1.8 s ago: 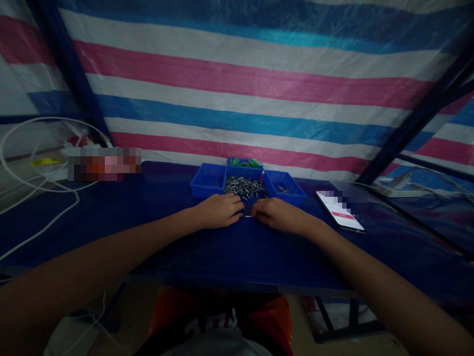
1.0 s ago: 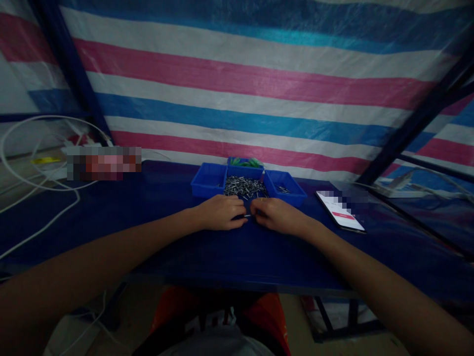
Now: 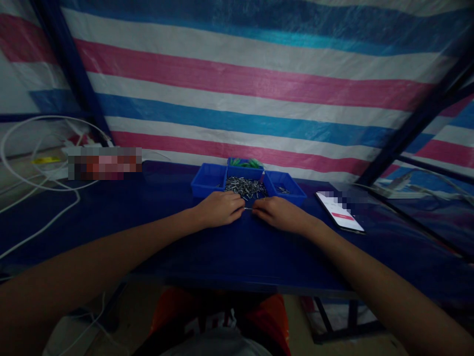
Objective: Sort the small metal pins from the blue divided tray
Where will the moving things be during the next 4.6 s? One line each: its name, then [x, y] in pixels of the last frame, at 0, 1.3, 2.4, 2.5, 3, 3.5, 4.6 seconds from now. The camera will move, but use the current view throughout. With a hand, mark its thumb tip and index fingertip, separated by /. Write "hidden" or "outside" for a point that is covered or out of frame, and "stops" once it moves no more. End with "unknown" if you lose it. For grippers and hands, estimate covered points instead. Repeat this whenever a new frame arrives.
left hand: [244, 211]/[240, 210] [241, 208]/[238, 208] [241, 208]/[239, 208] [242, 209]/[240, 210] [247, 205]/[246, 205] [250, 212]/[251, 211] [244, 205]/[242, 206]

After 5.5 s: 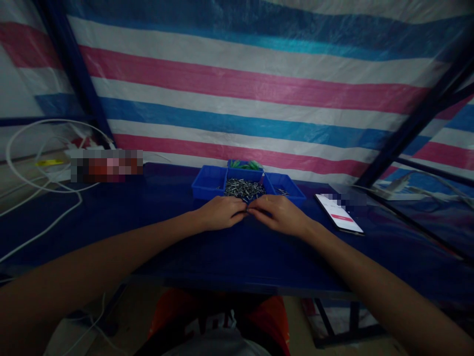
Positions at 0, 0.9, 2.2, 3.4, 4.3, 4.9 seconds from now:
left hand: [245, 215]/[243, 215] [246, 210]/[244, 210] [238, 209]/[235, 207] [239, 211]/[234, 210] stops
right hand: [252, 212]/[248, 211] [255, 214]/[254, 217] [285, 181]/[285, 182] [255, 215]/[249, 208] stops

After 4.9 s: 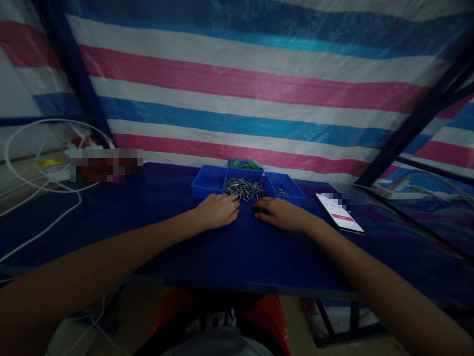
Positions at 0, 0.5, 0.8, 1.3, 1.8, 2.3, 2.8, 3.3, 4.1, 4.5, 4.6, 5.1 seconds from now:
small metal pin: hidden hidden [250, 218] [247, 214] [248, 212] stops
left hand: [239, 211]/[234, 211] [245, 224]/[244, 222] [245, 224]/[244, 222] [242, 217]/[239, 215] [248, 215]/[247, 213] [242, 215]/[241, 215] [245, 214]/[241, 212] [244, 212]/[242, 211] [248, 215]/[247, 213] [242, 213]/[241, 212] stops
right hand: [256, 215]/[250, 208] [254, 216]/[249, 211] [254, 217]/[250, 217] [252, 217]/[250, 218] [251, 216]/[250, 217] [249, 216]/[249, 216] [252, 212]/[252, 215] [254, 211]/[252, 213] [250, 215]/[250, 220] [253, 209]/[252, 212] stops

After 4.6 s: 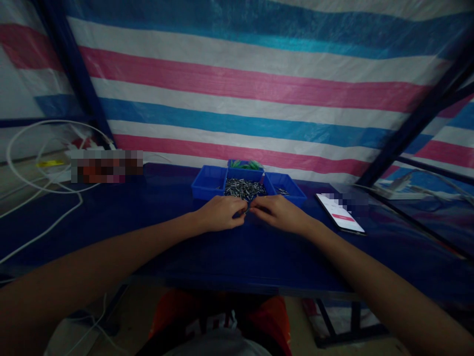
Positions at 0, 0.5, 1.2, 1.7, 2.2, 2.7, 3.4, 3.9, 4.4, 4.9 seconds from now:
left hand: [242, 215]/[241, 215] [243, 215]/[241, 214] [248, 218]/[250, 216] [246, 211]/[246, 210] [244, 216]/[243, 216] [248, 214]/[248, 212] [250, 214]/[251, 211] [245, 208]/[245, 205] [228, 185]/[224, 184] [235, 202]/[230, 200]

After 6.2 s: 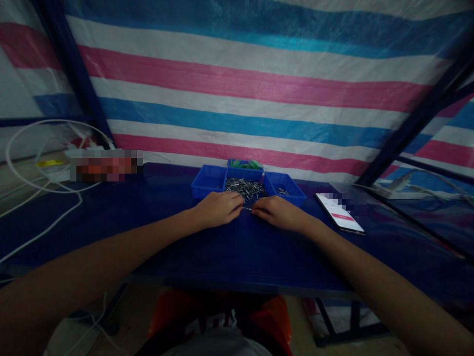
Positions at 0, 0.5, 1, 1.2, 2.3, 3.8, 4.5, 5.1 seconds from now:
left hand: [242, 209]/[239, 208] [247, 213]/[247, 210] [241, 213]/[239, 211] [242, 213]/[240, 211] [241, 207]/[237, 208] [247, 217]/[249, 216] [243, 214]/[238, 212] [241, 206]/[237, 207]

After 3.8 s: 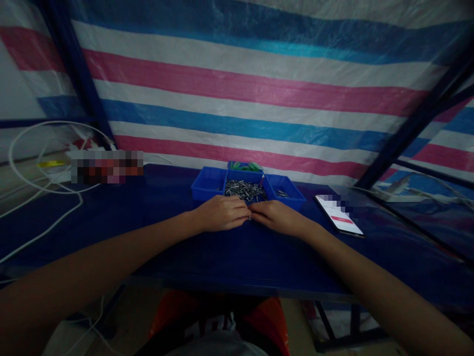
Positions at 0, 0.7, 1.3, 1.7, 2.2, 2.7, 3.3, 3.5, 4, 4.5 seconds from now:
small metal pin: [250, 218] [247, 213] [248, 206] [251, 217] [249, 213] [247, 212] [248, 208] [249, 209] [249, 214] [246, 213]
left hand: [247, 219]/[248, 218] [243, 216]/[237, 213] [241, 208]/[237, 209] [246, 220]/[246, 218] [243, 215]/[239, 214] [240, 216]/[237, 216] [240, 211]/[237, 212] [244, 212]/[242, 211] [246, 216]/[247, 214] [242, 215]/[241, 213]
right hand: [250, 217]/[250, 220] [252, 214]/[253, 219] [256, 210]/[254, 212] [253, 219]/[254, 220] [254, 217]/[256, 218] [252, 215]/[252, 217] [255, 210]/[255, 213] [255, 214]/[255, 218] [251, 217]/[253, 222] [251, 217]/[251, 220]

